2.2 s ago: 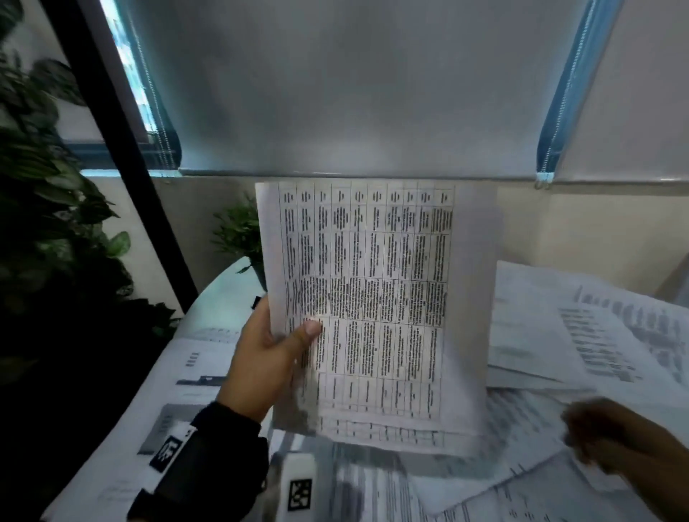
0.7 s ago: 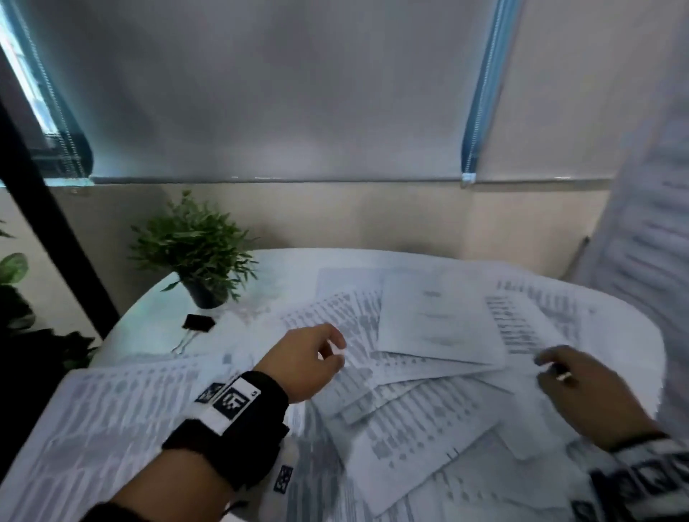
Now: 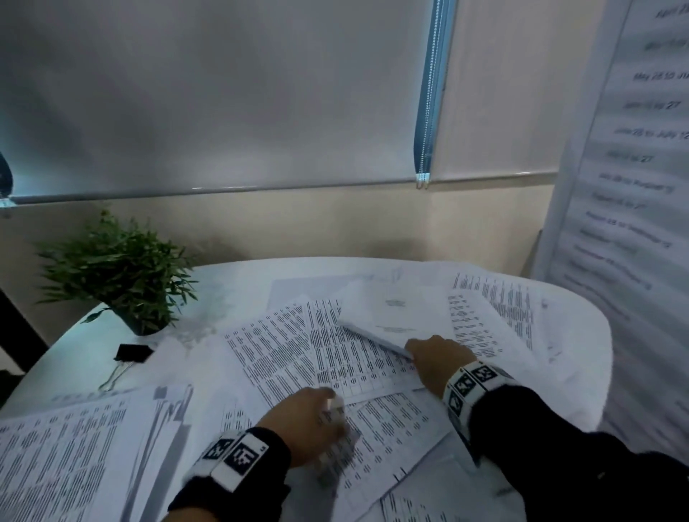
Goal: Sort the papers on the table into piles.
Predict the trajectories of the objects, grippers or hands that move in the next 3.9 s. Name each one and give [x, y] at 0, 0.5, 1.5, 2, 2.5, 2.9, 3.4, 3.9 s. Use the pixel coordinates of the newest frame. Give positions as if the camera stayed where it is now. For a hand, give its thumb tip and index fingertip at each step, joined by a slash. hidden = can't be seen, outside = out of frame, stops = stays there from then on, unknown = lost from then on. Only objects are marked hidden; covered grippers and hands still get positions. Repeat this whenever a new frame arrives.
title page sheet: [396, 314] [306, 430] [275, 425] [249, 441] hidden hidden hidden hidden
printed table sheet: [355, 353] [355, 353] [355, 353] [371, 344] [261, 424] [224, 417] [192, 435] [212, 427]
bunch of printed table sheets: [274, 357] [274, 357] [274, 357] [274, 357] [274, 357] [274, 357] [322, 315] [341, 270]
left hand: [346, 416]/[339, 387] [279, 421]/[287, 418] [243, 408]/[241, 391] [199, 446]/[217, 372] [184, 373]/[190, 377] [158, 421]/[129, 365] [105, 462]/[128, 416] [144, 447]/[168, 402]
right hand: [414, 355]/[411, 353] [359, 518]/[356, 488] [368, 363]/[376, 355] [424, 333]/[434, 333] [319, 423]/[320, 396] [333, 348]/[371, 323] [391, 299]/[405, 301] [420, 273]/[425, 279]

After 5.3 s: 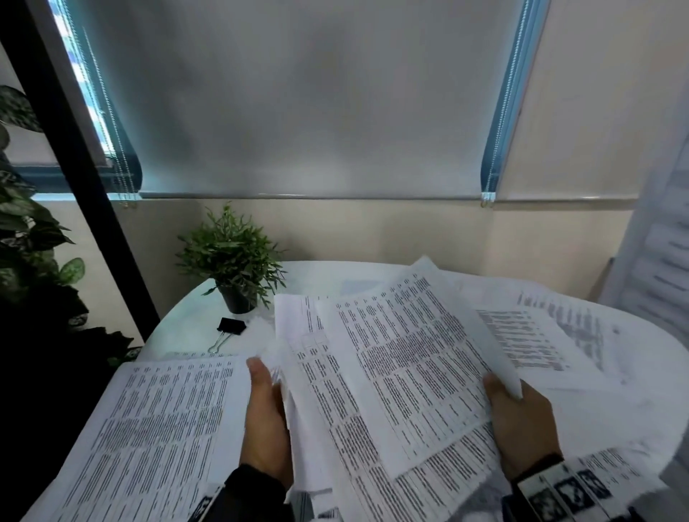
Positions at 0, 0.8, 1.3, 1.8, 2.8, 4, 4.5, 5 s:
bunch of printed table sheets: [398, 371] [397, 342] [342, 385] [356, 421] hidden hidden hidden hidden
printed table sheet: [531, 315] [531, 315] [531, 315] [467, 329] [373, 322] hidden hidden [153, 457]
left hand: [266, 350]/[326, 354] [335, 353]/[317, 316] [279, 394]/[254, 347] [289, 433]/[315, 400] [317, 342]/[299, 309] unknown
right hand: [484, 376]/[476, 383] [451, 361]/[461, 325] [445, 375]/[470, 347] [486, 329]/[474, 323] [437, 340]/[442, 305] unknown

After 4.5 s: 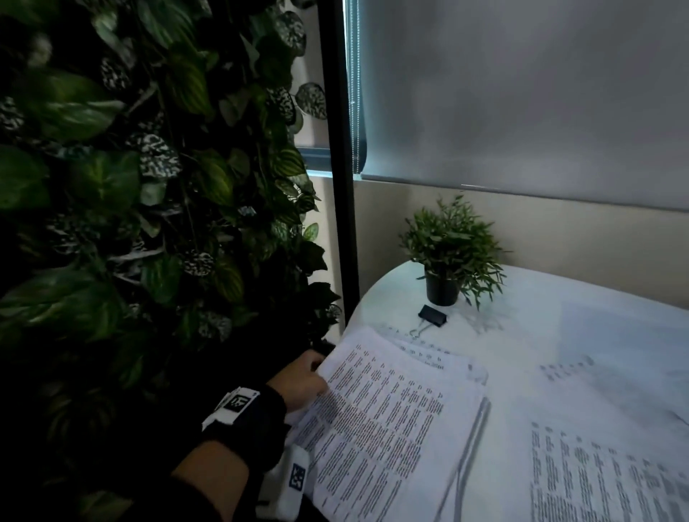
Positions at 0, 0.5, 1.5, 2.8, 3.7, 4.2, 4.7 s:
printed table sheet: [603, 474] [603, 474] outside outside hidden hidden hidden
table sheet with blank back: outside outside outside outside [641, 518] [639, 514] outside

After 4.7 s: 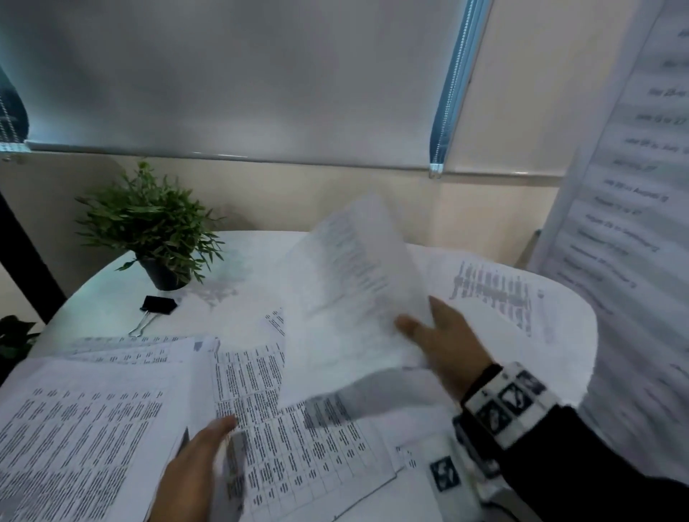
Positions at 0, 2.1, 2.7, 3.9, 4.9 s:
table sheet with blank back: hidden [442, 346] [309, 444] hidden [77, 425]
left hand: [232, 418]/[250, 407] [262, 426]/[248, 379] [250, 451]/[242, 418] unknown
right hand: [397, 313]/[395, 301] [482, 308]/[485, 307] outside/[308, 453] unknown

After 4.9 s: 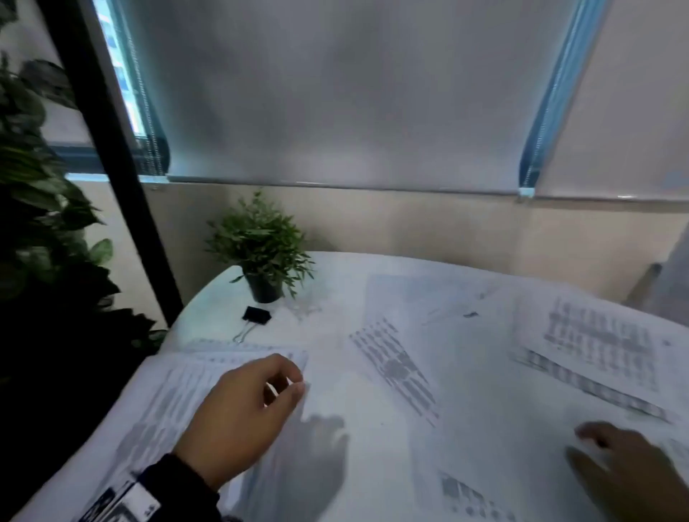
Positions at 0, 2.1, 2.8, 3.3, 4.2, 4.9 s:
printed table sheet: [598, 342] [606, 328] [462, 430] [459, 429] hidden hidden
sheet marked ADMIN: hidden [556, 379] [556, 379] [548, 366] [474, 398] [469, 360]

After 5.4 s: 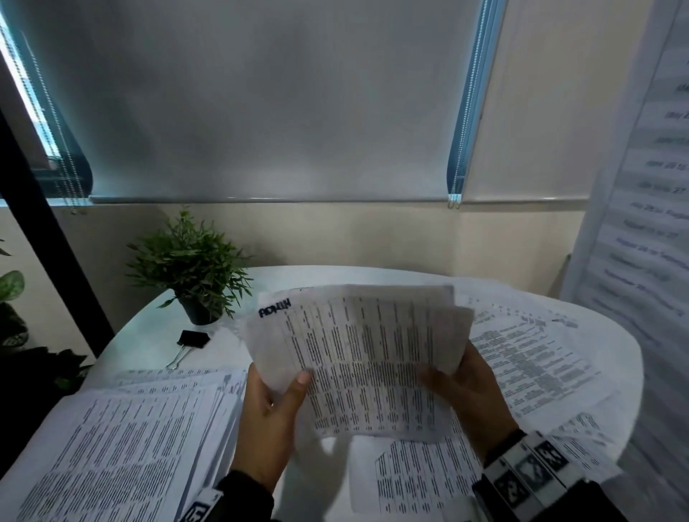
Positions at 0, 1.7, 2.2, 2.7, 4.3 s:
sheet marked ADMIN: [364, 368] hidden hidden [79, 470] [79, 470]

